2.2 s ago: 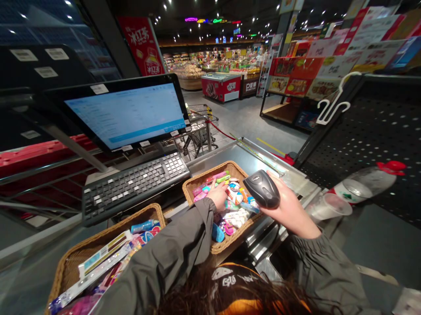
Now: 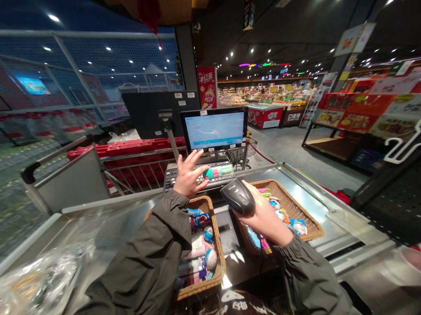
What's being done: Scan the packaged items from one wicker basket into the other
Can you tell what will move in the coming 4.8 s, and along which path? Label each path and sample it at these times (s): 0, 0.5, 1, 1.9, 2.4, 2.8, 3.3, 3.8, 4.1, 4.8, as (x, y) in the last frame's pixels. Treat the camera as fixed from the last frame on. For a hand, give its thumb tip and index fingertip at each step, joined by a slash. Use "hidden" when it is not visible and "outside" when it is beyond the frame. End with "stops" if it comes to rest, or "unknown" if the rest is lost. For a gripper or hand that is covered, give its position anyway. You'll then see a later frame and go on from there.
black handheld barcode scanner: (238, 197) (234, 199) (220, 206) (202, 219) (204, 235) (230, 228) (309, 212) (319, 204) (313, 199) (309, 196)
teal, pink and green candy pack: (218, 171) (209, 177) (190, 192) (181, 245) (184, 271) (191, 272) stops
left hand: (208, 178)/(209, 170) (202, 183)/(202, 175) (184, 198)/(184, 190) (175, 249)/(181, 236) (177, 278)/(184, 261) (192, 257)/(196, 241) (267, 215)/(263, 210) (257, 190)/(258, 190) (257, 189)/(256, 191) (257, 191)/(255, 193)
right hand: (237, 211)/(235, 185) (234, 213)/(230, 192) (219, 220)/(216, 197) (202, 236)/(199, 208) (207, 252)/(199, 228) (231, 245)/(224, 218) (302, 223)/(307, 200) (313, 213)/(317, 193) (308, 207)/(308, 189) (304, 202)/(306, 186)

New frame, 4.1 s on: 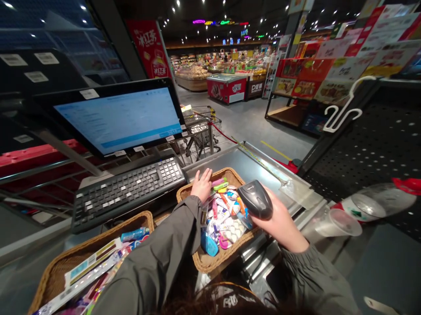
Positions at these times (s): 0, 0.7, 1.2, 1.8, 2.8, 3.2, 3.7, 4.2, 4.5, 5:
black handheld barcode scanner: (256, 199) (252, 197) (247, 199) (234, 201) (237, 205) (236, 207) (235, 207) (190, 237) (151, 270) (106, 312)
pink candy tube: (217, 183) (217, 183) (217, 183) (217, 183) (218, 185) (216, 187) (211, 182) (158, 206) (112, 232) (78, 260)
left hand: (210, 186)/(211, 187) (211, 187)/(210, 189) (212, 188)/(210, 192) (210, 188)/(210, 191) (210, 190)/(211, 192) (210, 190)/(210, 192) (197, 185)/(199, 185) (119, 224)/(123, 219) (55, 270)/(60, 261) outside/(7, 304)
right hand: (251, 212)/(252, 188) (247, 207)/(250, 184) (243, 211)/(245, 186) (234, 214)/(230, 194) (236, 217)/(232, 195) (236, 219)/(232, 196) (234, 220)/(231, 197) (197, 251)/(184, 224) (161, 285)/(141, 259) outside/(92, 310)

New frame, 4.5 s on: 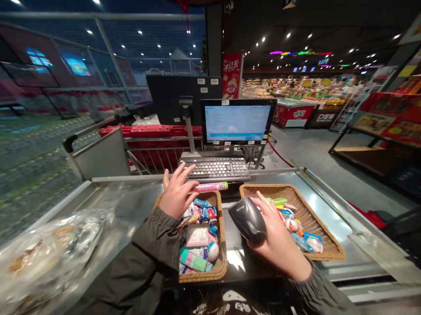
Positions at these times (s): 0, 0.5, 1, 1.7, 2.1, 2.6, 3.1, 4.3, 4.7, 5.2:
black handheld barcode scanner: (248, 220) (221, 228) (215, 230) (213, 230) (208, 233) (209, 234) (258, 229) (317, 217) (320, 218) (324, 219)
pink candy tube: (211, 187) (185, 196) (182, 197) (176, 207) (174, 225) (176, 249) hidden hidden hidden hidden
left hand: (197, 190)/(198, 187) (171, 199)/(174, 196) (169, 200)/(171, 197) (165, 210)/(169, 208) (163, 227)/(166, 224) (165, 249)/(168, 246) (220, 217)/(222, 211) (264, 202)/(266, 201) (270, 206)/(266, 202) (270, 202)/(264, 197)
right hand: (253, 233)/(243, 209) (222, 242)/(214, 222) (217, 245)/(208, 224) (217, 247)/(207, 226) (213, 249)/(203, 226) (212, 252)/(204, 227) (260, 246)/(254, 220) (315, 228)/(315, 205) (319, 229)/(317, 207) (322, 231)/(320, 207)

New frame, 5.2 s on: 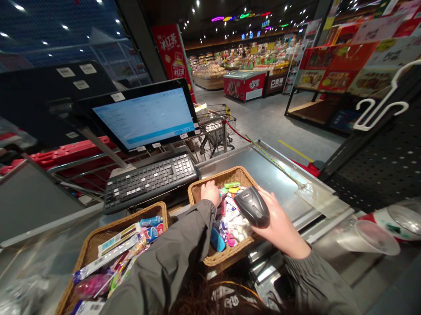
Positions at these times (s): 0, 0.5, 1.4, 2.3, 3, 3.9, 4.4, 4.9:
black handheld barcode scanner: (253, 207) (232, 214) (155, 229) (154, 234) (139, 244) (126, 255) (140, 254) (228, 222)
teal, pink and green candy pack: (222, 192) (187, 181) (121, 189) (117, 195) (110, 232) (143, 263) (138, 279) hidden
left hand: (221, 195)/(216, 190) (179, 188)/(177, 179) (119, 195)/(119, 183) (118, 202)/(115, 189) (108, 240)/(105, 227) (137, 273)/(140, 257) (137, 270)/(139, 250) (207, 229)/(204, 217)
right hand: (252, 221)/(249, 195) (231, 228)/(229, 199) (163, 248)/(147, 223) (161, 252)/(145, 227) (142, 264)/(134, 240) (125, 278)/(123, 252) (144, 275)/(134, 250) (220, 238)/(227, 207)

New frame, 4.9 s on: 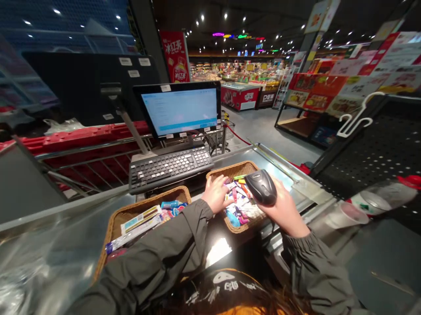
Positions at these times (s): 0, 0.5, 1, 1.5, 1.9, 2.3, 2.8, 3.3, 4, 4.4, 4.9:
black handheld barcode scanner: (261, 187) (285, 179) (284, 176) (282, 175) (284, 176) (283, 177) (271, 175) (247, 181) (224, 188) (221, 191) (216, 194)
white egg-shaped candy: hidden hidden hidden hidden hidden hidden (241, 159) (212, 160) (194, 161) (190, 162) (183, 166)
left hand: (233, 202)/(229, 194) (253, 191)/(249, 188) (260, 194)/(255, 191) (255, 197)/(252, 189) (252, 181)/(254, 182) (256, 185)/(256, 188) (232, 160)/(231, 163) (201, 160)/(202, 165) (180, 164)/(182, 170) (176, 165)/(178, 172) (170, 171)/(171, 177)
right hand: (256, 199)/(260, 177) (281, 187)/(284, 170) (281, 185)/(283, 168) (278, 184)/(280, 166) (280, 185)/(281, 168) (279, 185)/(280, 168) (265, 184)/(268, 166) (246, 193)/(245, 169) (227, 201)/(218, 180) (224, 205)/(215, 182) (221, 208)/(210, 187)

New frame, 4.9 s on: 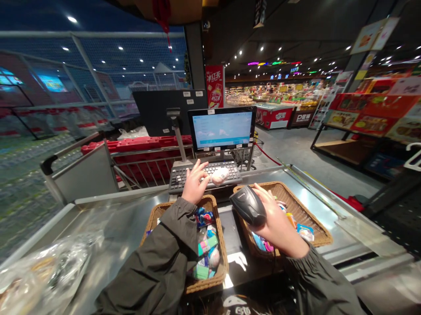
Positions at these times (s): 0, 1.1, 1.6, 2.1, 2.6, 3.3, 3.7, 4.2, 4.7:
black handheld barcode scanner: (248, 206) (225, 218) (225, 215) (275, 206) (305, 202) (306, 198) (307, 200) (297, 203) (271, 201)
white egg-shaped candy: (220, 175) (185, 235) hidden hidden hidden hidden hidden hidden hidden
long white candy packet with purple end: hidden hidden hidden hidden hidden hidden hidden (257, 193) (231, 177)
left hand: (208, 177)/(208, 183) (177, 228)/(177, 232) (178, 218)/(180, 218) (233, 212)/(233, 210) (265, 230)/(267, 223) (271, 236)/(270, 229) (266, 217)/(267, 216) (243, 188)/(242, 192) (213, 177)/(212, 183)
right hand: (252, 220)/(243, 198) (228, 234)/(219, 214) (228, 232)/(220, 212) (273, 220)/(273, 196) (299, 212)/(303, 192) (301, 208)/(302, 189) (301, 210)/(303, 190) (291, 216)/(295, 191) (269, 215)/(267, 194)

